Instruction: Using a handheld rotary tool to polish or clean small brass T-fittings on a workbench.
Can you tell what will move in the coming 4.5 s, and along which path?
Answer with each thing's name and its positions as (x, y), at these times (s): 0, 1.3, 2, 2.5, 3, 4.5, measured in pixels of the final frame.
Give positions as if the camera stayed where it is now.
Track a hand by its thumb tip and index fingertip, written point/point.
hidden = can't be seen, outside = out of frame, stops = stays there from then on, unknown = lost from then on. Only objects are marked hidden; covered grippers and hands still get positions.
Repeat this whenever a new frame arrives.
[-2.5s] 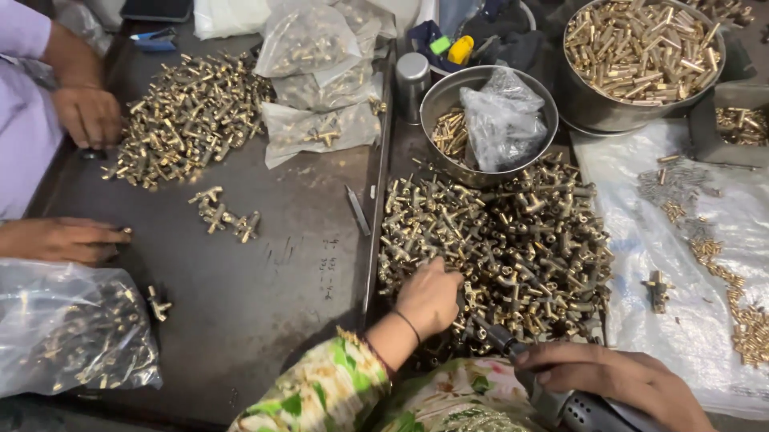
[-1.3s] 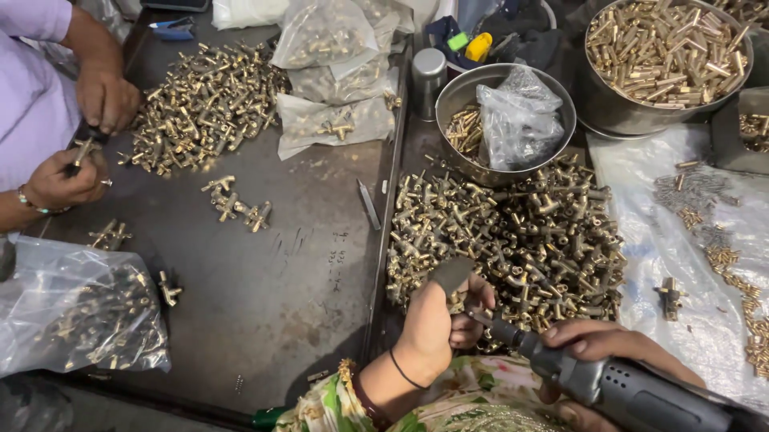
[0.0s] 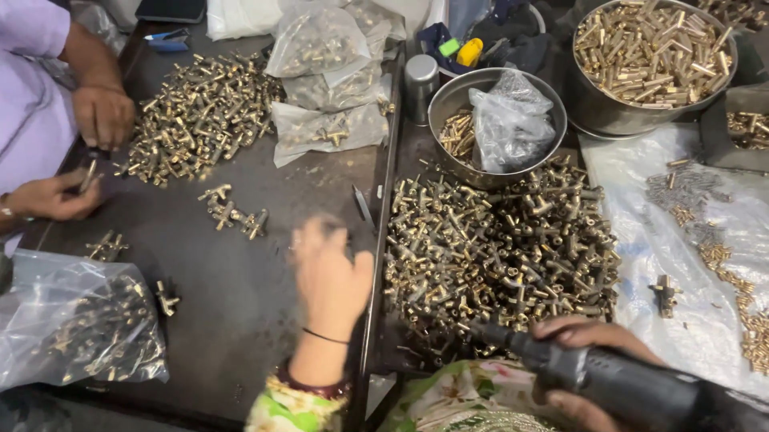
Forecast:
grey handheld rotary tool: (607, 377) (603, 363) (589, 386) (592, 387) (590, 390) (624, 352)
brass T-fitting: (310, 233) (262, 196) stops
brass T-fitting: hidden (459, 294) (462, 294) (463, 299) (260, 211) (260, 211)
brass T-fitting: hidden hidden hidden hidden (447, 234) (461, 304)
left hand: (372, 263)/(369, 243) (456, 258)/(472, 291) (450, 268)/(476, 283) (439, 265)/(463, 276) (445, 261)/(453, 250) (441, 261)/(470, 276)
right hand: (552, 386)/(562, 335) (550, 376)/(558, 326) (553, 383)/(553, 346) (564, 387)/(553, 353) (566, 393)/(557, 355) (575, 376)/(583, 314)

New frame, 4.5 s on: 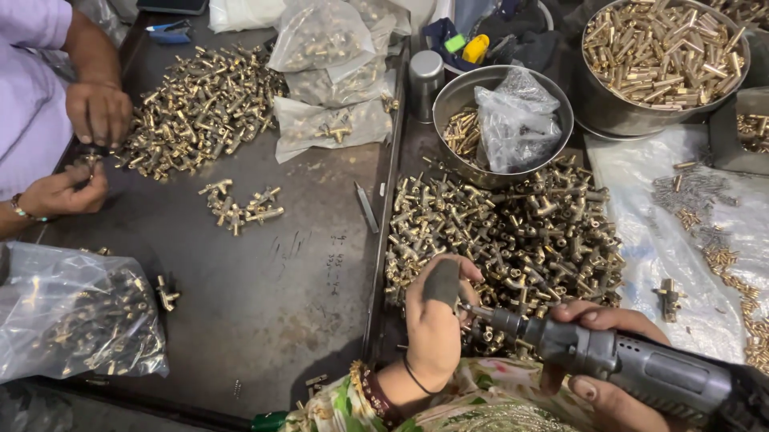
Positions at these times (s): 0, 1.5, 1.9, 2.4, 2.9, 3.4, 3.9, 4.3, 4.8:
grey handheld rotary tool: (631, 361) (586, 381) (602, 367) (626, 362) (631, 361) (564, 405) (602, 371) (600, 371) (613, 376)
brass T-fitting: (464, 310) (264, 239) stops
brass T-fitting: hidden (432, 243) (459, 304) (454, 297) (459, 313) (279, 207) stops
brass T-fitting: hidden hidden hidden hidden hidden (437, 248) (418, 260) (458, 303) (459, 296)
left hand: (444, 264)/(474, 280) (420, 243)/(431, 240) (454, 261)/(469, 292) (451, 256)/(484, 292) (461, 277)/(487, 292) (443, 275)/(450, 265) (428, 241)/(439, 241) (459, 273)/(471, 295) (443, 257)/(475, 290)
right hand: (580, 384)/(589, 321) (536, 392)/(546, 346) (548, 373)/(558, 325) (572, 385)/(579, 327) (578, 385)/(581, 325) (523, 418)/(523, 373) (548, 386)/(559, 336) (548, 380)/(559, 329) (558, 383)/(569, 339)

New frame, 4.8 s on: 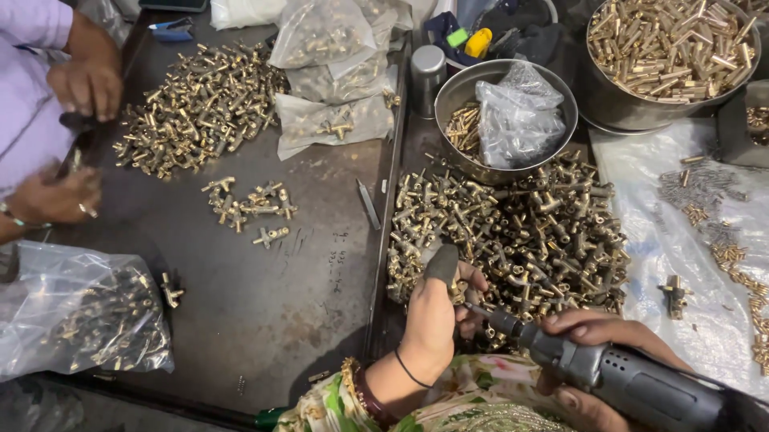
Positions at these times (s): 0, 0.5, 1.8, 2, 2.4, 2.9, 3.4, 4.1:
grey handheld rotary tool: (619, 374) (563, 410) (594, 368) (628, 345) (618, 365) (639, 353) (616, 335) (585, 384)
brass T-fitting: (463, 294) (466, 304) (276, 240) stops
brass T-fitting: hidden hidden (413, 223) (429, 265) (449, 302) (453, 314) (456, 317) (265, 195)
left hand: (446, 255)/(479, 287) (461, 277)/(480, 294) (414, 236)/(420, 210) (411, 245)/(434, 234) (456, 264)/(477, 297) (447, 270)/(485, 284) (453, 295)/(476, 281) (444, 244)/(444, 228)
right hand: (563, 382)/(574, 337) (570, 411)/(532, 385) (604, 375)/(577, 341) (583, 368)/(580, 310) (566, 385)/(567, 331) (585, 386)/(586, 328) (603, 354)/(583, 299) (535, 390)/(548, 344)

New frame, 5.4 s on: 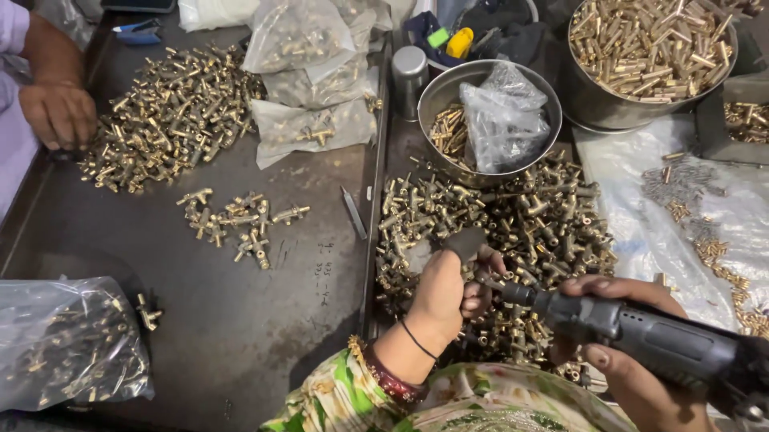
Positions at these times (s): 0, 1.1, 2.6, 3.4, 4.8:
grey handheld rotary tool: (643, 336) (641, 320) (600, 404) (597, 379) (614, 344)
brass T-fitting: (476, 276) (473, 267) (485, 286) (302, 201) (224, 156)
left hand: (474, 236)/(496, 269) (463, 230)/(486, 231) (496, 243)/(522, 267) (365, 208)/(357, 205) (469, 264)/(482, 286)
right hand: (589, 350)/(600, 292) (593, 337)/(602, 283) (603, 400)/(573, 376) (574, 379)/(574, 345) (562, 364)/(575, 315)

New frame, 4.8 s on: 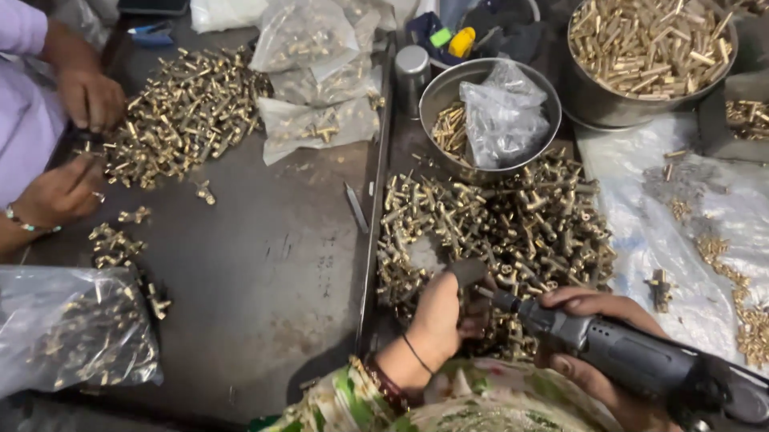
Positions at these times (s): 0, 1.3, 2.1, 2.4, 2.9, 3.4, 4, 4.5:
grey handheld rotary tool: (610, 347) (633, 363) (589, 347) (588, 339) (602, 335) (644, 335) (652, 344) (649, 343)
brass T-fitting: (469, 292) (472, 318) hidden hidden hidden hidden hidden hidden
brass T-fitting: hidden hidden (399, 195) (413, 213) (460, 276) (464, 294) (464, 312) (474, 309)
left hand: (470, 268)/(483, 290) (457, 279)/(477, 280) (403, 219)/(405, 212) (412, 223)/(420, 207) (461, 244)/(476, 271) (456, 248)/(494, 272) (455, 270)/(487, 274) (460, 295)/(493, 273)
right hand: (559, 367)/(571, 318) (592, 383)/(591, 328) (545, 357)/(558, 314) (546, 346)/(559, 302) (555, 350)/(563, 302) (607, 360)/(603, 301) (622, 360)/(609, 305) (619, 360)/(608, 306)

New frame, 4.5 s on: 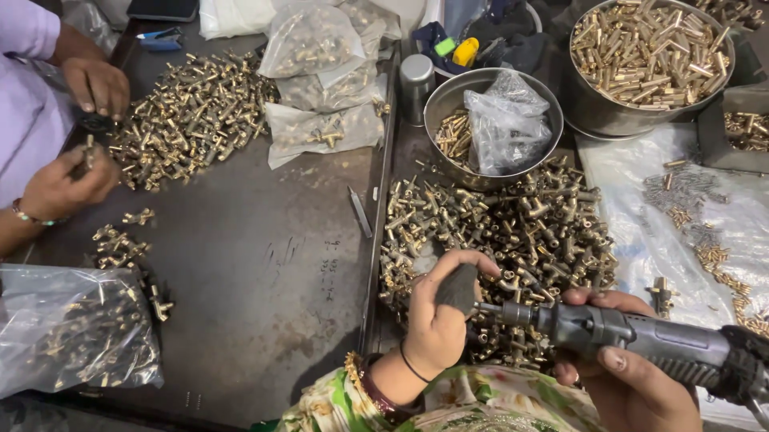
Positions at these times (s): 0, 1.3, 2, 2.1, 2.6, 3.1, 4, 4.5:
grey handheld rotary tool: (643, 340) (647, 356) (642, 369) (625, 370) (587, 390) (593, 358) (623, 358) (624, 372)
brass T-fitting: (471, 304) (457, 284) (459, 301) (440, 272) (176, 183) stops
brass T-fitting: hidden hidden hidden hidden (439, 218) (420, 229) (466, 288) (461, 295)
left hand: (458, 290)/(490, 269) (464, 245)/(499, 267) (467, 269)/(494, 284) (425, 262)/(434, 277) (435, 244)/(450, 234) (446, 249)/(440, 221) (464, 250)/(481, 276) (470, 258)/(494, 285)
right hand: (613, 356)/(603, 303) (592, 379)/(602, 320) (582, 390)/(586, 333) (572, 392)/(575, 337) (542, 400)/(547, 357) (543, 361)/(553, 322) (567, 371)/(578, 321) (568, 382)/(580, 333)

